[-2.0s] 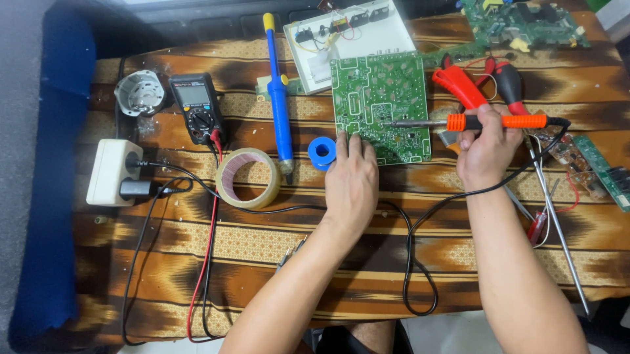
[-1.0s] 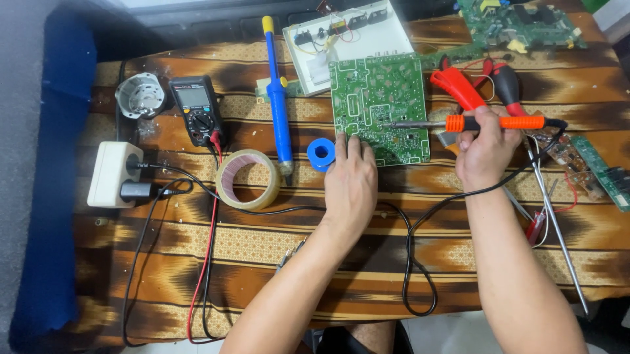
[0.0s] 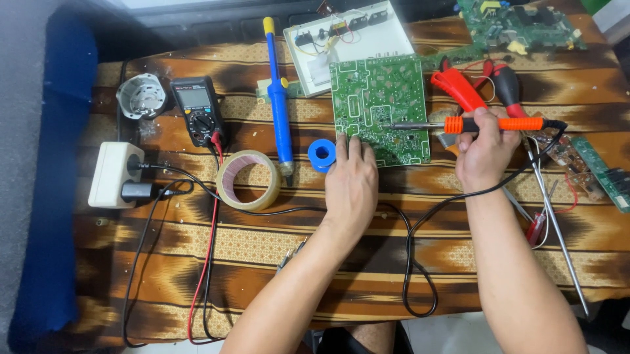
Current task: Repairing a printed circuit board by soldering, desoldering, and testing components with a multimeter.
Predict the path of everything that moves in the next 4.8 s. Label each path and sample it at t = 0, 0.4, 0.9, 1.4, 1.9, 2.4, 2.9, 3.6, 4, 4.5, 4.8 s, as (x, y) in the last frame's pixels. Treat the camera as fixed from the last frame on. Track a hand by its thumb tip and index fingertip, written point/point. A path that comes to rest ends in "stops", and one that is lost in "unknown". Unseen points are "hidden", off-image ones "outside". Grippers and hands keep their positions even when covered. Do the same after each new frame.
orange soldering iron: (469, 125) (465, 125) (479, 120) (476, 121) (450, 114) (420, 139) (425, 136) (479, 120) (469, 123) stops
blue solder wire spool: (322, 154) (322, 154) (322, 154) (334, 141) (381, 168) (379, 164) (382, 165) (358, 153) stops
left hand: (359, 166)/(363, 144) (359, 168)/(363, 142) (387, 159)/(386, 144) (343, 142)/(339, 124) (392, 156)/(391, 154) (392, 150)/(393, 146) (396, 153)/(393, 150) (363, 145)/(360, 144) stops
right hand: (480, 113)/(477, 123) (478, 112)/(474, 124) (491, 110)/(485, 123) (489, 112)/(481, 121) (459, 124)/(450, 106) (409, 146)/(415, 129) (411, 143)/(419, 127) (495, 112)/(485, 118) (480, 112)/(469, 119) stops

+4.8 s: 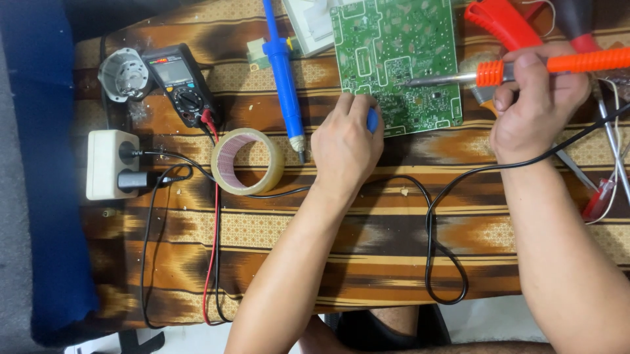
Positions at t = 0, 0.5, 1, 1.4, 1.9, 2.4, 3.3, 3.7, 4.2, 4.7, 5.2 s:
blue solder wire spool: (372, 120) (375, 121) (380, 122) (395, 152) (377, 158) stops
left hand: (377, 111)/(371, 108) (379, 108)/(375, 106) (378, 113)/(376, 109) (431, 149)/(398, 133) (363, 113)/(339, 70) stops

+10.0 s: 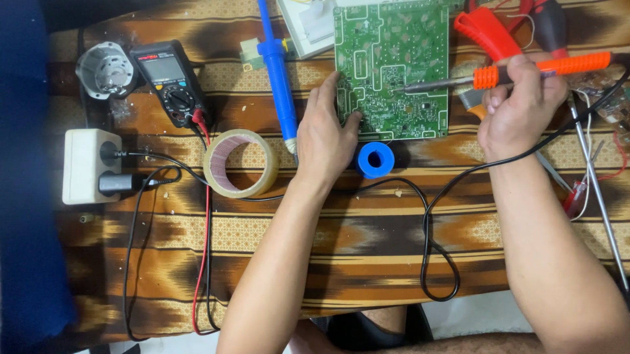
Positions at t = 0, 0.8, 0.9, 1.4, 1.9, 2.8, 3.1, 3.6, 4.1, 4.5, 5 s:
orange soldering iron: (504, 75) (502, 75) (503, 74) (502, 74) (510, 71) (530, 46) (490, 14) (529, 82) (504, 78) (498, 79) (497, 81)
square green circuit board: (392, 72) (392, 71) (392, 71) (392, 71) (392, 70) (385, 82) (385, 82) (382, 85) (385, 81) stops
left hand: (356, 114)/(333, 71) (356, 114)/(334, 71) (356, 114)/(334, 70) (357, 113)/(334, 70) (356, 114)/(334, 70) (355, 126)/(324, 89) (347, 125)/(315, 79) (358, 113)/(314, 69) (360, 116)/(314, 64) stops
right hand: (515, 62)/(508, 76) (513, 62)/(505, 78) (513, 62)/(506, 76) (514, 61)/(506, 77) (523, 59)/(509, 72) (540, 54)/(537, 27) (473, 12)/outside (558, 65)/(536, 74) (525, 63)/(514, 76) (516, 62)/(497, 72) (513, 66)/(504, 80)

